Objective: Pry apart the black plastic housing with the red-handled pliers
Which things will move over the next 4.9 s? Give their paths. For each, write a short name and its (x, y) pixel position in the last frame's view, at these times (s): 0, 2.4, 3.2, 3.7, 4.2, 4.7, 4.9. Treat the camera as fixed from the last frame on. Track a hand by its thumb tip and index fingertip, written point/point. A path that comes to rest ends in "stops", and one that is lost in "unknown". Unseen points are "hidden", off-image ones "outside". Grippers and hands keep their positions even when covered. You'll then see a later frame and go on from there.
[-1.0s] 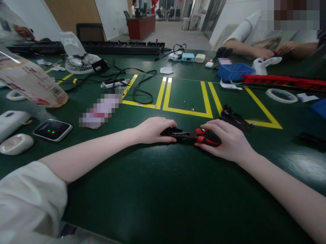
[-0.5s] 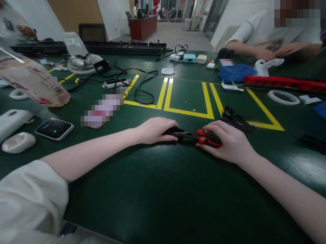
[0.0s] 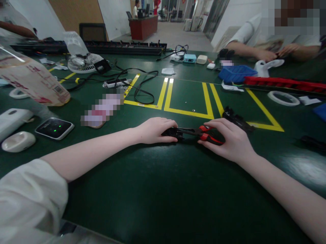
red-handled pliers: (203, 134) hidden (204, 140) stops

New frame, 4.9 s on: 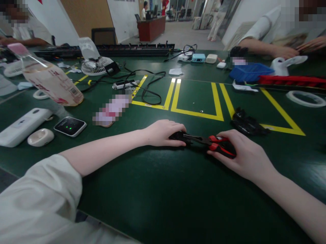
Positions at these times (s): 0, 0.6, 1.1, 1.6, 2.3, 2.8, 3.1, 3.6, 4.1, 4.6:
red-handled pliers: (212, 144) (214, 142) (217, 140) (213, 142) (214, 140) (212, 143) (213, 143) (210, 151) (209, 152) (210, 149)
black plastic housing: (180, 137) (182, 137) (182, 138) (180, 138) (177, 137) (177, 137) (177, 138) (178, 144) stops
left hand: (185, 145)/(184, 135) (185, 146)/(185, 134) (184, 146)/(185, 135) (183, 145)/(185, 131) (183, 148)/(188, 123) (180, 151)/(189, 126) (180, 152)/(189, 131) (185, 160)/(184, 136) (185, 157)/(185, 134) (185, 158)/(186, 134)
right hand: (210, 151)/(215, 138) (210, 149)/(215, 136) (214, 147)/(218, 129) (215, 147)/(214, 126) (215, 145)/(218, 128) (214, 148)/(216, 132) (212, 149)/(215, 134) (210, 158)/(209, 141) (210, 159)/(208, 142) (210, 155)/(209, 139)

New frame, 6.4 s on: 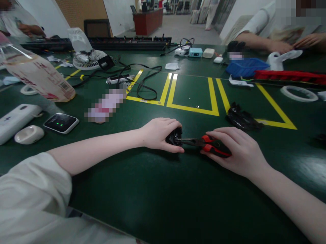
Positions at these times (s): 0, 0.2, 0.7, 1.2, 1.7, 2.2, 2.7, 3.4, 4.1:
left hand: (183, 151)/(180, 130) (183, 151)/(180, 129) (183, 151)/(180, 130) (183, 151)/(180, 130) (181, 151)/(181, 130) (181, 152)/(180, 130) (181, 150)/(187, 122) (178, 147)/(171, 128) (180, 149)/(168, 135)

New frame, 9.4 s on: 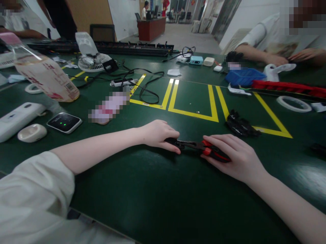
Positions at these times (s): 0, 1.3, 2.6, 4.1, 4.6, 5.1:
black plastic housing: (173, 142) (175, 137) (177, 131) (177, 139) stops
left hand: (179, 154)/(169, 141) (180, 147)/(180, 135) (172, 130)/(183, 113) (180, 153)/(191, 129) stops
right hand: (207, 153)/(204, 138) (210, 149)/(210, 130) (209, 149)/(210, 133) (207, 152)/(203, 137) stops

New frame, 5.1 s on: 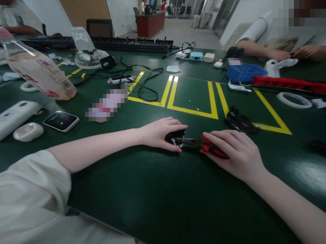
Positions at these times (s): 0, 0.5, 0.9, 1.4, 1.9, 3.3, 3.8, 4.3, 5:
red-handled pliers: (205, 144) (205, 145) (205, 144) (206, 142) (210, 138) (212, 139) (210, 148) (214, 150) (212, 148)
black plastic housing: (175, 138) (175, 138) (175, 134) (174, 132) (176, 130) (180, 136) (178, 136) (177, 138) (174, 135)
left hand: (179, 151)/(190, 128) (179, 152)/(189, 128) (179, 151)/(186, 124) (180, 145)/(184, 123) (179, 136)/(177, 124) (181, 140)/(185, 133) (176, 137)/(187, 134) (176, 138)/(181, 136) (164, 123)/(165, 128)
right hand: (208, 148)/(203, 133) (209, 148)/(204, 135) (209, 147)/(205, 134) (210, 146)/(207, 132) (211, 143)/(211, 128) (211, 146)/(211, 128) (213, 150)/(209, 133) (215, 146)/(209, 140) (210, 145)/(210, 144)

